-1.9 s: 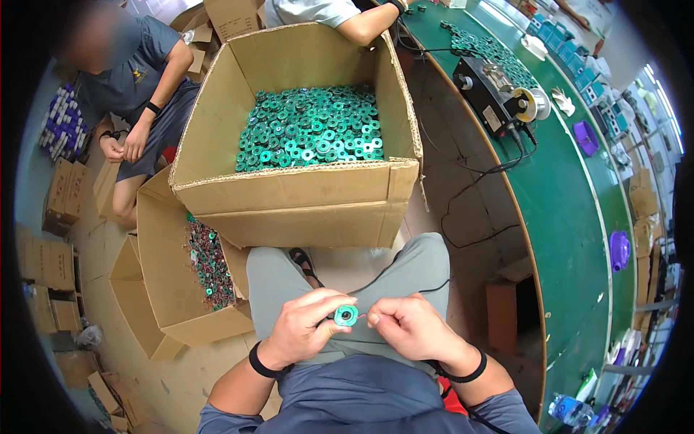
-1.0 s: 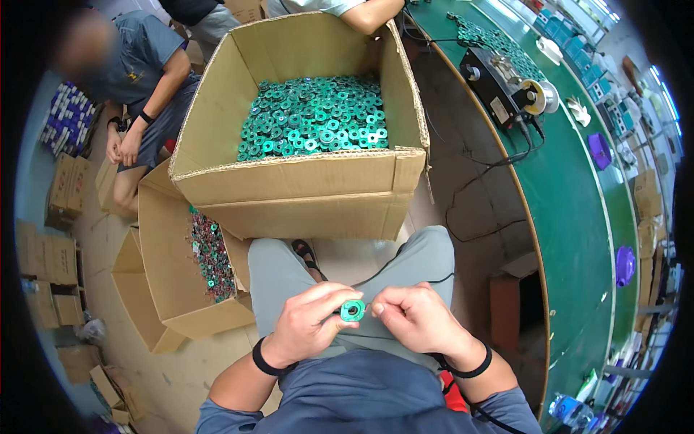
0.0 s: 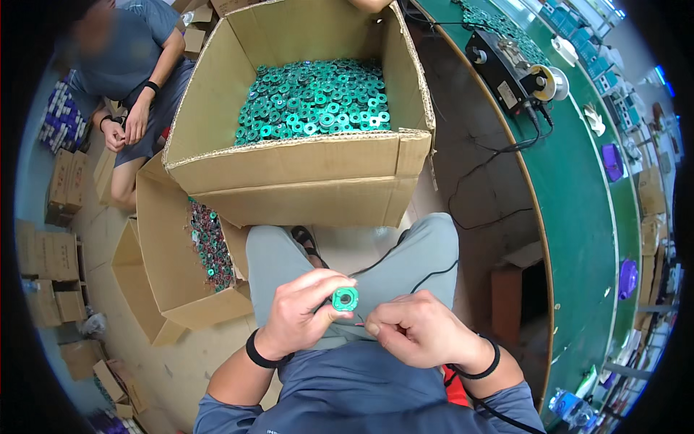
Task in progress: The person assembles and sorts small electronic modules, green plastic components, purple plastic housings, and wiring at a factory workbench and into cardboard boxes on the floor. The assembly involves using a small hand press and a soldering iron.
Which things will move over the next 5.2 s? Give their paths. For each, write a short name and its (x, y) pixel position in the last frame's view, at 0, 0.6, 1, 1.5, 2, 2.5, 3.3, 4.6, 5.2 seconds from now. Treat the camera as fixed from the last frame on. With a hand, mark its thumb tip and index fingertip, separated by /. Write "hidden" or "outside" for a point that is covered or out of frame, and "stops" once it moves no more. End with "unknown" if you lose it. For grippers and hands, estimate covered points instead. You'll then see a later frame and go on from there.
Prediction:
green ring module: (345, 298) (285, 103) hidden hidden hidden hidden hidden hidden hidden
short thin red wire: (359, 324) (397, 281) hidden hidden hidden hidden hidden hidden hidden
left hand: (348, 310)/(351, 284) (296, 119)/(294, 93) (357, 93)/(354, 85) (344, 108)/(335, 99) (399, 308)/(385, 292) (364, 346)/(358, 347) (219, 291)/(243, 295) unknown
right hand: (387, 313)/(387, 318) (401, 285)/(398, 290) (432, 279)/(427, 284) (437, 275)/(434, 283) (415, 303)/(418, 296) (366, 344)/(372, 333) (475, 247)/(475, 220) unknown

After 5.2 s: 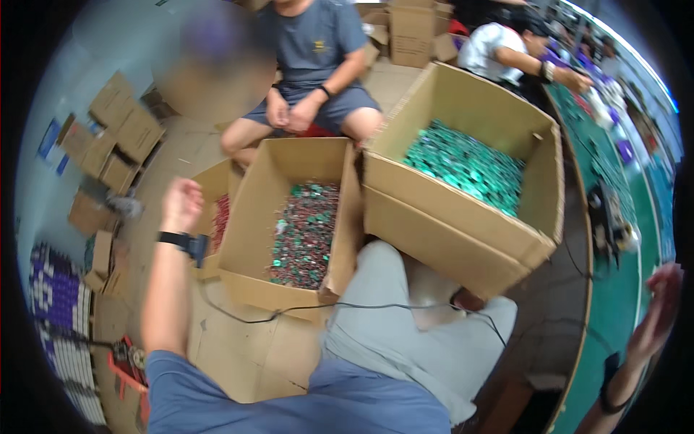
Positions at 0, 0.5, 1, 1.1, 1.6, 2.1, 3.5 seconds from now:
left hand: (186, 177)/(190, 186) (210, 217)/(216, 226) (319, 256)/(315, 262) (318, 252)/(315, 257) (335, 241)/(335, 238) (336, 239)/(335, 237) (291, 209)/(291, 202)
right hand: (656, 292)/(661, 264) (490, 210)/(495, 173) (458, 209)/(478, 167) (459, 211)/(481, 170) (458, 206)/(478, 168) (464, 205)/(479, 172) (452, 201)/(471, 176)

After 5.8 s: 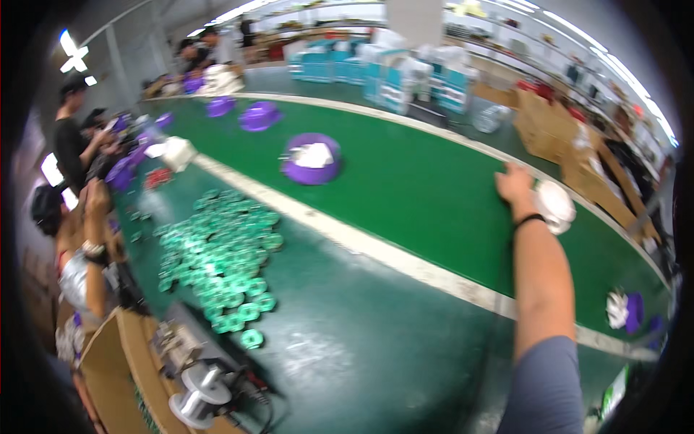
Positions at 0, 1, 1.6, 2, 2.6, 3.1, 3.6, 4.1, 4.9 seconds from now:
dark green ring module: hidden (297, 269) (281, 304) stops
right hand: (490, 176)/(499, 164) (296, 282)/(293, 269) (302, 319)/(300, 286) unknown

